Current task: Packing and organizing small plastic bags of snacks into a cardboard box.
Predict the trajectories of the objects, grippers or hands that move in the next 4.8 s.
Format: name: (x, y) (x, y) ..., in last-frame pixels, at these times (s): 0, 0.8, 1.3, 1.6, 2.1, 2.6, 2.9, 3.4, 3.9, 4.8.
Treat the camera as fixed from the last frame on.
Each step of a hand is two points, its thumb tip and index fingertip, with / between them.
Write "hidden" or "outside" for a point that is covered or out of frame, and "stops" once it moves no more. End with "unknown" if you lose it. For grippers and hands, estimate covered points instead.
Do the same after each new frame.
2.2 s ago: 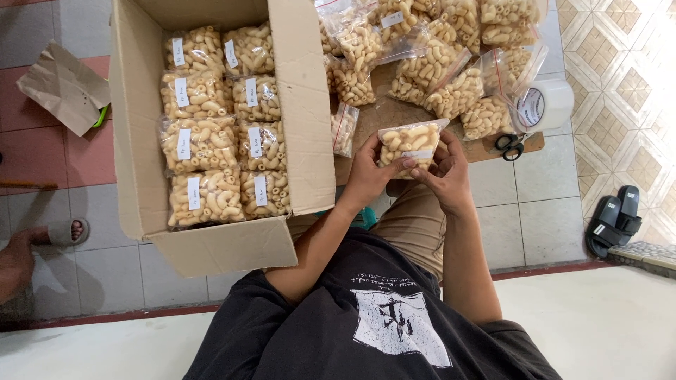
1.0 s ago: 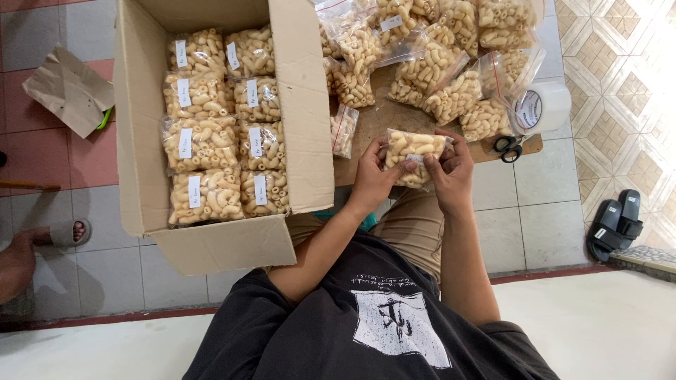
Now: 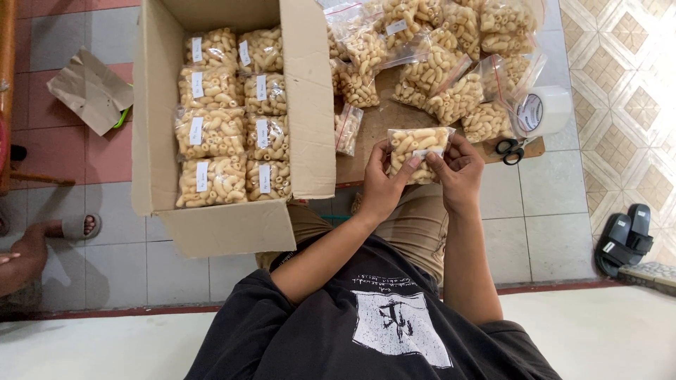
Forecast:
small labeled zip bag of macaroni snacks: (419, 152) (377, 118) (243, 81) (203, 39) (192, 42) (177, 47) (177, 45) (176, 49) (180, 54) (204, 44)
left hand: (417, 158)/(403, 145) (374, 171)/(337, 125) (216, 102)/(180, 96) (213, 109)/(153, 65) (241, 128)/(211, 94) (243, 131)/(209, 91) (240, 130)/(210, 92) (244, 139)/(206, 92) (240, 139)/(219, 93) (341, 105)/(323, 44)
right hand: (428, 152)/(439, 133) (395, 109)/(419, 70) (245, 75)/(257, 27) (194, 26)/outside (181, 29)/(177, 10) (172, 40)/(154, 16) (180, 60)/(164, 23) (181, 58)/(162, 33) (186, 66)/(167, 36) (332, 78)/(323, 38)

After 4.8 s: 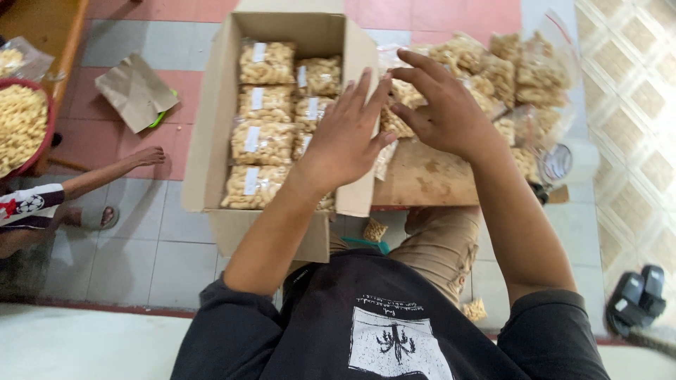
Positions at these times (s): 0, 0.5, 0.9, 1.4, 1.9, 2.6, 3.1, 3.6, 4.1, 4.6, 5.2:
small labeled zip bag of macaroni snacks: (504, 131) (496, 142) (486, 136) (460, 151) (443, 168) (445, 171) (444, 169) (446, 167) (447, 166) (446, 169) (446, 173)
left hand: (396, 131)/(388, 77) (496, 167)/(485, 140) (456, 198)/(451, 185) (441, 173)/(429, 161) (451, 176)/(442, 156) (445, 173)/(440, 158) (438, 183)/(428, 154) (444, 177)/(439, 167) (447, 186)/(438, 154) (444, 187)/(441, 162) (447, 181)/(443, 172)
right hand: (392, 107)/(390, 72) (499, 142)/(518, 114) (457, 161)/(474, 138) (464, 172)/(487, 169) (460, 184)/(472, 158) (445, 174)/(455, 164) (438, 180)/(462, 156) (444, 179)/(454, 163) (444, 178)/(450, 169) (446, 181)/(449, 171) (450, 177)/(453, 171)

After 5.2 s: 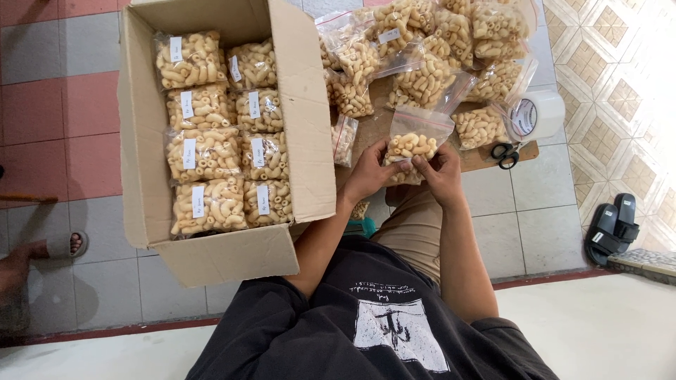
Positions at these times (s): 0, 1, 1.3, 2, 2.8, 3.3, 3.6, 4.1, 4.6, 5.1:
left hand: (411, 163)/(406, 151) (407, 156)/(404, 143) (407, 149)/(409, 142) (404, 145)/(410, 148) (421, 170)/(410, 135) (420, 168)/(406, 129) (415, 167)/(398, 136) (415, 160)/(399, 142) (417, 157)/(406, 139) (418, 156)/(406, 133)
right hand: (414, 156)/(417, 147) (420, 154)/(423, 141) (425, 149)/(423, 144) (420, 152)/(426, 152) (431, 156)/(433, 141) (425, 156)/(429, 134) (427, 156)/(433, 134) (418, 159)/(431, 133) (422, 151)/(440, 124) (429, 141)/(428, 136)

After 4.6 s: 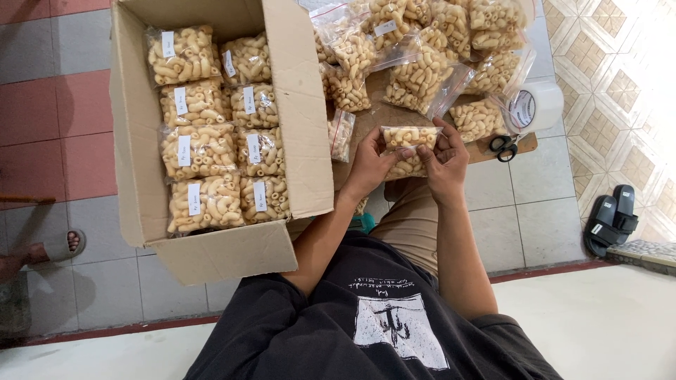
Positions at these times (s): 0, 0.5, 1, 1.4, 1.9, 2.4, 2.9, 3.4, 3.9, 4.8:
small labeled zip bag of macaroni snacks: (409, 149) (408, 145) (407, 143) (411, 142) (415, 145) (421, 138) (323, 116) (232, 47) (231, 56) (226, 57)
left hand: (415, 151)/(403, 133) (416, 150)/(404, 127) (414, 149)/(402, 130) (416, 151)/(403, 126) (412, 143)/(405, 133) (422, 151)/(406, 135) (293, 176)/(244, 119) (184, 104)/(181, 30) (225, 92)/(199, 44) (217, 97)/(205, 45)
right hand: (420, 145)/(437, 118) (427, 135)/(426, 130) (420, 138)/(425, 127) (424, 137)/(428, 127) (434, 139)/(440, 125) (442, 129)/(444, 113) (334, 97)/(328, 69) (202, 29)/(213, 22) (212, 42)/(212, 20) (247, 57)/(225, 38)

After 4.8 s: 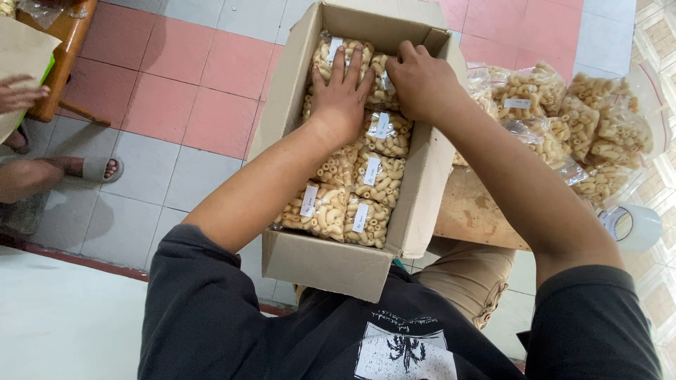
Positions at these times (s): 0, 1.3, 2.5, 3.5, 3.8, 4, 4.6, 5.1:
small labeled zip bag of macaroni snacks: (639, 253) (639, 253) (531, 226) (532, 214) (531, 226) (528, 223) (516, 224) (526, 231)
left hand: (361, 115)/(373, 67) (566, 159)/(616, 120) (528, 228)/(513, 202) (522, 219)/(527, 209) (529, 221)/(535, 216) (523, 218)/(528, 213) (515, 223)/(518, 220) (519, 237)/(515, 218)
right hand: (408, 92)/(394, 69) (616, 160)/(651, 127) (510, 235)/(520, 231) (514, 234)/(518, 224) (529, 228)/(535, 218) (531, 226)/(530, 225) (523, 227)/(524, 223) (534, 231)/(530, 232)

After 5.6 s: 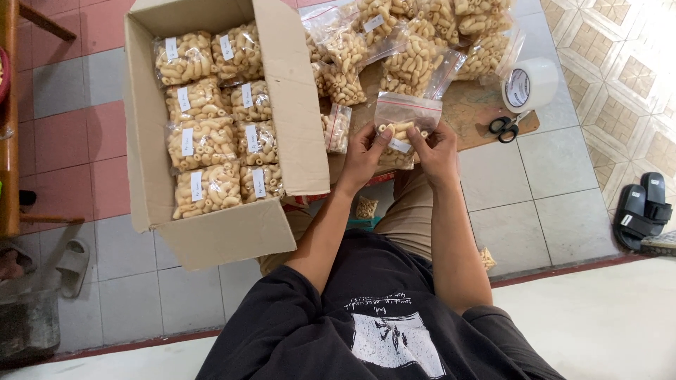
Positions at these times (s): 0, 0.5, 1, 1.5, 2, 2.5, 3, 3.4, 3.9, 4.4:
small labeled zip bag of macaroni snacks: (405, 131) (406, 133) (401, 135) (400, 135) (401, 151) (396, 145) (396, 142) (395, 139) (397, 136) (401, 133)
left hand: (394, 129)/(399, 128) (396, 128)/(397, 130) (394, 130)/(396, 130) (394, 130)/(394, 131) (387, 128)/(386, 125) (384, 125)/(378, 113) (395, 137)/(384, 125) (404, 137)/(387, 122) (401, 131)/(389, 121) (407, 133)/(392, 123)
right hand: (407, 125)/(409, 126) (411, 125)/(412, 125) (412, 122)/(410, 124) (427, 124)/(432, 120) (392, 150)/(400, 129) (393, 156)/(415, 122) (404, 139)/(410, 125) (410, 128)/(412, 120) (406, 124)/(412, 114) (419, 121)/(418, 119)

